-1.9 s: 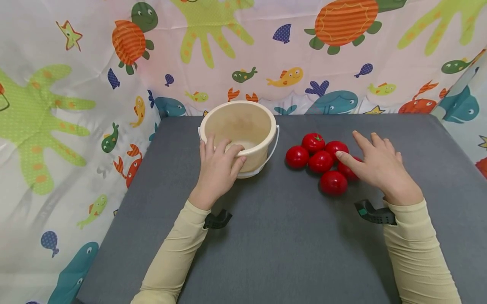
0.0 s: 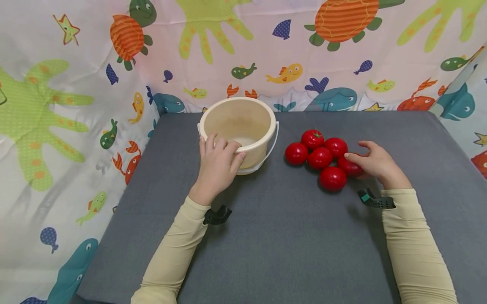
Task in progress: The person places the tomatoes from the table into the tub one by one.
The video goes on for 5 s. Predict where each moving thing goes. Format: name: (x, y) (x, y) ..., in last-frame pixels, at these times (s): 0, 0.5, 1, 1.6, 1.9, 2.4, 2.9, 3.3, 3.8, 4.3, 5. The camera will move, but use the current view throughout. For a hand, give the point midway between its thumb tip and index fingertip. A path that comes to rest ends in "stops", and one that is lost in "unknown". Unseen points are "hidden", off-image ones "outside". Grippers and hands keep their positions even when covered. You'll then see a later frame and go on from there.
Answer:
red tomato: (351, 165) (354, 163) (351, 149) (314, 107) (279, 99) (245, 115) (242, 132) (247, 136) (253, 142) stops
right hand: (353, 149) (353, 151) (350, 136) (312, 96) (277, 87) (242, 107) (238, 126) (244, 135) (242, 135) (243, 119) (336, 106)

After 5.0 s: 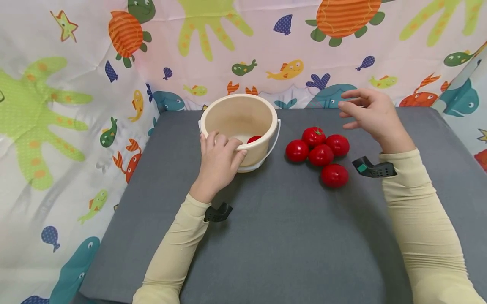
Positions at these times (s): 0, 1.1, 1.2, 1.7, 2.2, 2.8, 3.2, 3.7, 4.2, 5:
red tomato: (337, 145) (337, 145) (337, 145) (337, 145) (336, 145) (335, 145) (337, 145) (344, 141) (342, 116) (280, 96)
right hand: (338, 102) (366, 127) (365, 128) (348, 134) (337, 137) (336, 138) (339, 137) (347, 131) (347, 106) (283, 86)

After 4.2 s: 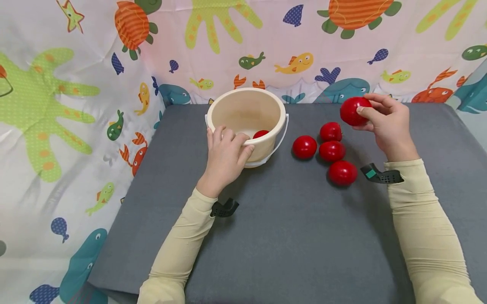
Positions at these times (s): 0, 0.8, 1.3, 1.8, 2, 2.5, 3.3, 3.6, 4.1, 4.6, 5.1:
red tomato: (355, 111) (291, 90) (251, 108) (249, 119) (250, 122) (249, 128) (244, 129) (242, 130) hidden hidden hidden
right hand: (358, 101) (293, 80) (251, 101) (246, 113) (245, 117) (247, 127) (245, 122) (257, 101) (340, 89) (366, 116) (353, 136)

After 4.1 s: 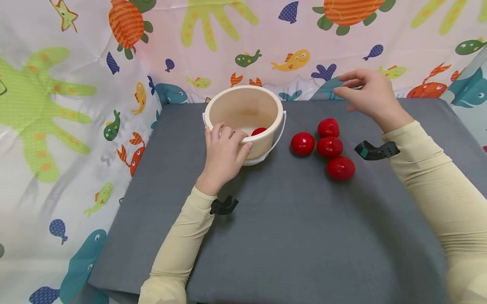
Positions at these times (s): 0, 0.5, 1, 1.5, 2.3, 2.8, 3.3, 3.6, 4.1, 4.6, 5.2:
red tomato: (330, 147) (330, 147) (330, 147) (327, 146) (326, 148) (326, 147) (330, 140) (329, 132) (322, 112) (307, 89) (268, 80)
right hand: (336, 85) (362, 112) (350, 133) (333, 138) (331, 140) (332, 138) (337, 131) (339, 123) (330, 102) (314, 77) (270, 68)

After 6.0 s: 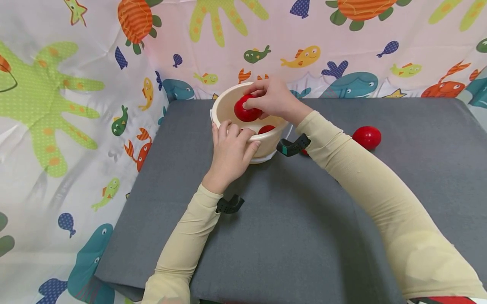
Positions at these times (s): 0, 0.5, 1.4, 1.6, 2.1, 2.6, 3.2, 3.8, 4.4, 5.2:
red tomato: (248, 108) (249, 118) hidden hidden hidden hidden hidden hidden hidden hidden
right hand: (246, 100) (246, 112) (249, 118) (249, 116) (268, 89) (342, 75) (388, 90) (381, 116) (370, 126) (368, 126)

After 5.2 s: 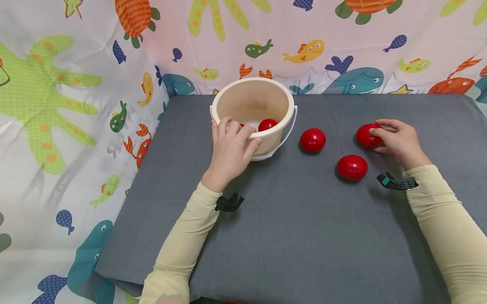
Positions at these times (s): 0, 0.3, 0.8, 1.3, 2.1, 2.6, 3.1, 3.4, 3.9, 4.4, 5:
red tomato with green stem: (370, 136) (370, 136) (369, 134) (366, 119) (332, 72) (286, 77) (254, 93) (249, 106) (246, 117) (245, 118) (245, 125)
right hand: (373, 124) (373, 125) (370, 124) (370, 106) (333, 60) (287, 64) (253, 83) (246, 97) (244, 111) stops

